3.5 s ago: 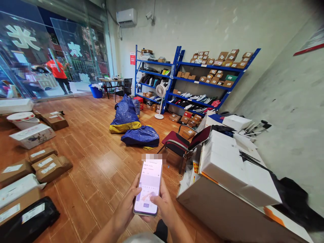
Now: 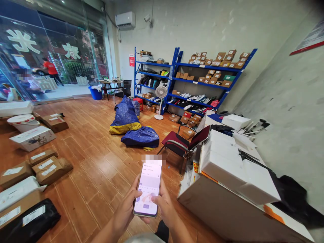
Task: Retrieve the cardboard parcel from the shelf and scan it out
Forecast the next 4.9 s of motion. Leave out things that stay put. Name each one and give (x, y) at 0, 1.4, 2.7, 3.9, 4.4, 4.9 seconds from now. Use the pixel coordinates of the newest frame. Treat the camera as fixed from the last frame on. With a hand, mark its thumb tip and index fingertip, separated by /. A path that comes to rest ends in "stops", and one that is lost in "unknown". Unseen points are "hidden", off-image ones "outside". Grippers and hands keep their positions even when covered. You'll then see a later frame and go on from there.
smartphone: (148, 188) (149, 189) (147, 187) (141, 181) (132, 177) (117, 150)
left hand: (142, 189)/(138, 173) (143, 190)/(140, 174) (141, 187)/(138, 174) (133, 182)/(132, 171) (126, 180)/(124, 171) (112, 151)/(109, 151)
right hand: (151, 199)/(150, 178) (150, 200)/(150, 179) (154, 191)/(149, 176) (147, 165)/(145, 160) (135, 154)/(136, 154) (116, 137)/(117, 138)

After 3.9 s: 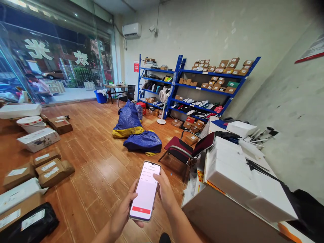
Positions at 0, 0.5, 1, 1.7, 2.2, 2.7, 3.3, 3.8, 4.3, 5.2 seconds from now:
smartphone: (146, 190) (137, 186) (122, 155) (107, 135) (75, 117) (63, 109) (53, 103) (42, 98) (44, 101) (53, 100)
left hand: (138, 191)/(136, 179) (130, 188)/(128, 178) (117, 157)/(113, 156) (102, 137)/(100, 139) (66, 121)/(68, 121) (58, 109)/(58, 111) (49, 103)/(46, 107) (40, 100)/(38, 98) (41, 100)/(38, 101) (52, 100)/(48, 106)
right hand: (153, 174)/(151, 168) (141, 161)/(141, 161) (121, 142)/(122, 143) (104, 130)/(104, 128) unknown

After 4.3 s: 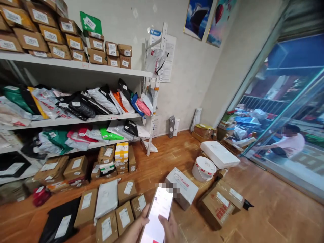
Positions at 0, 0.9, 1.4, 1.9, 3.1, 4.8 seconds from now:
smartphone: (157, 217) outside outside hidden hidden hidden
left hand: (147, 217)/(156, 201) outside/(149, 231) outside/(52, 242) unknown
right hand: (160, 212)/(161, 204) outside/(164, 237) unknown

